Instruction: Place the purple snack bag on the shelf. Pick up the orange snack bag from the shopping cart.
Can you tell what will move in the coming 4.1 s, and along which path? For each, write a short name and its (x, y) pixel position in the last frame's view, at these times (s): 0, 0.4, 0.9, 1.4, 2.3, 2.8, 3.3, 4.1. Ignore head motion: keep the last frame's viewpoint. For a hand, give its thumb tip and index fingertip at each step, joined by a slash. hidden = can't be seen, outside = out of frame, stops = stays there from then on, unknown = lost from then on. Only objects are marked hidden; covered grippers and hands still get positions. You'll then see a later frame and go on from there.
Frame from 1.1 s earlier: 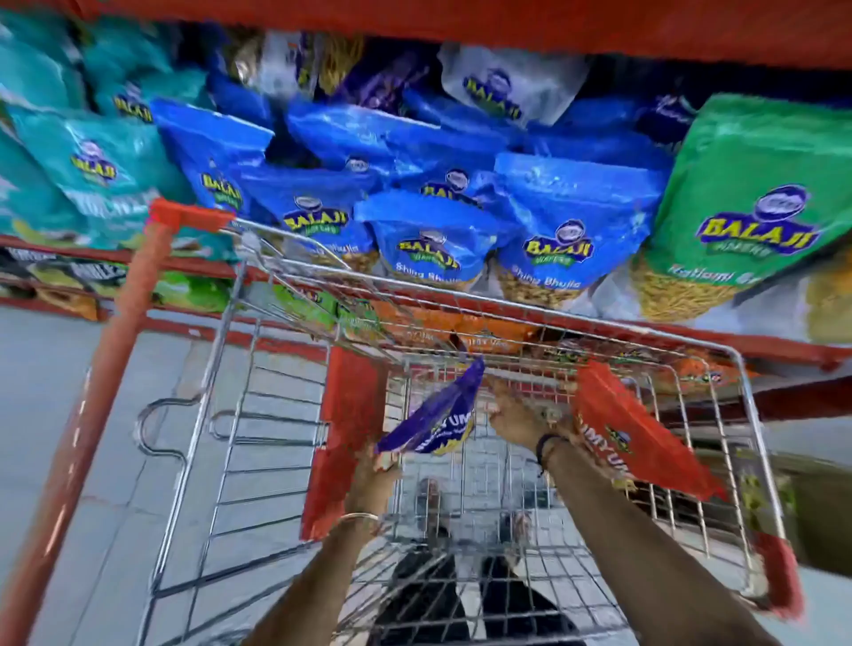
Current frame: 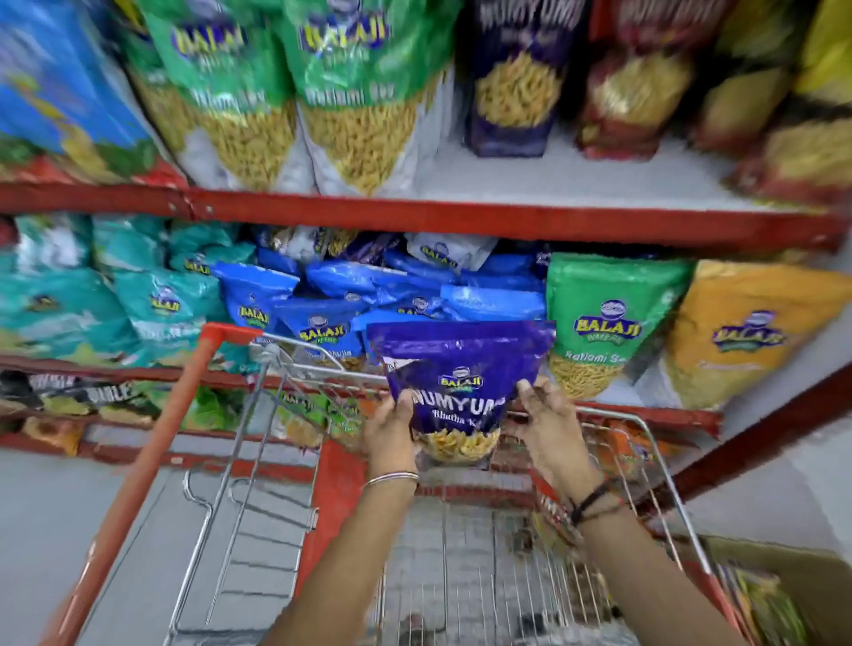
purple Numyums snack bag: (459, 389) (553, 148) (548, 52) (532, 51) (521, 74) stops
orange Numyums snack bag: (552, 506) (552, 506) (552, 506) (552, 506) (552, 506) (552, 506) (570, 509) (597, 424)
left hand: (410, 391)/(420, 396) (455, 171)/(471, 179) (487, 48)/(488, 57) (472, 60)/(473, 73) (454, 101)/(458, 124) (492, 382)/(499, 369) (530, 488)/(541, 466) (550, 420)/(555, 404)
right hand: (516, 379)/(521, 383) (674, 156)/(659, 163) (629, 46)/(634, 38) (624, 44)/(614, 47) (611, 121)/(564, 155) (608, 462)/(609, 446) (608, 568)/(605, 556) (655, 440)/(653, 438)

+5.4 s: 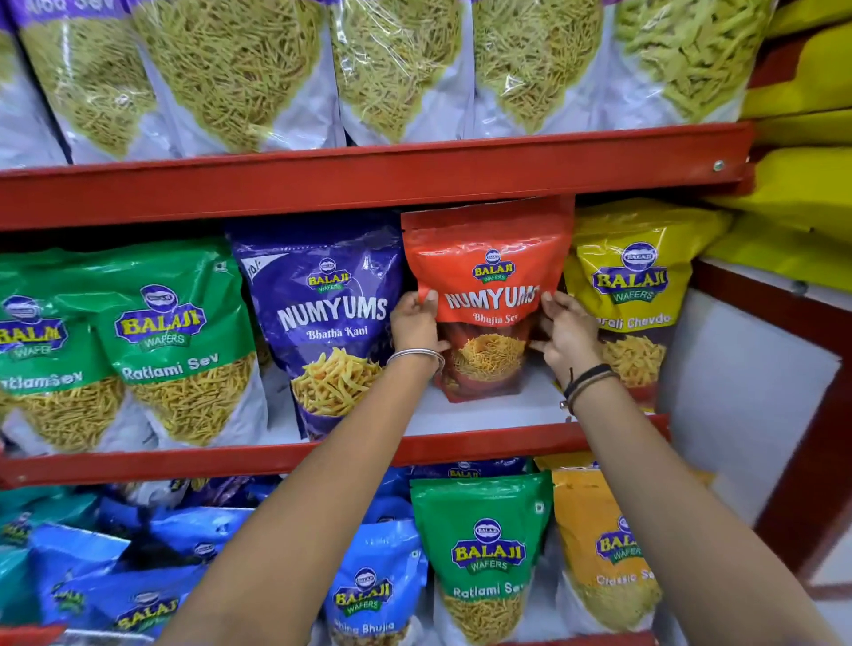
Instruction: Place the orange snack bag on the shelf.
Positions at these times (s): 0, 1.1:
orange Numyums snack bag: (487, 298) (490, 315)
left hand: (436, 289)/(442, 296) (449, 356)/(460, 365)
right hand: (538, 294)/(538, 289) (601, 348)/(538, 374)

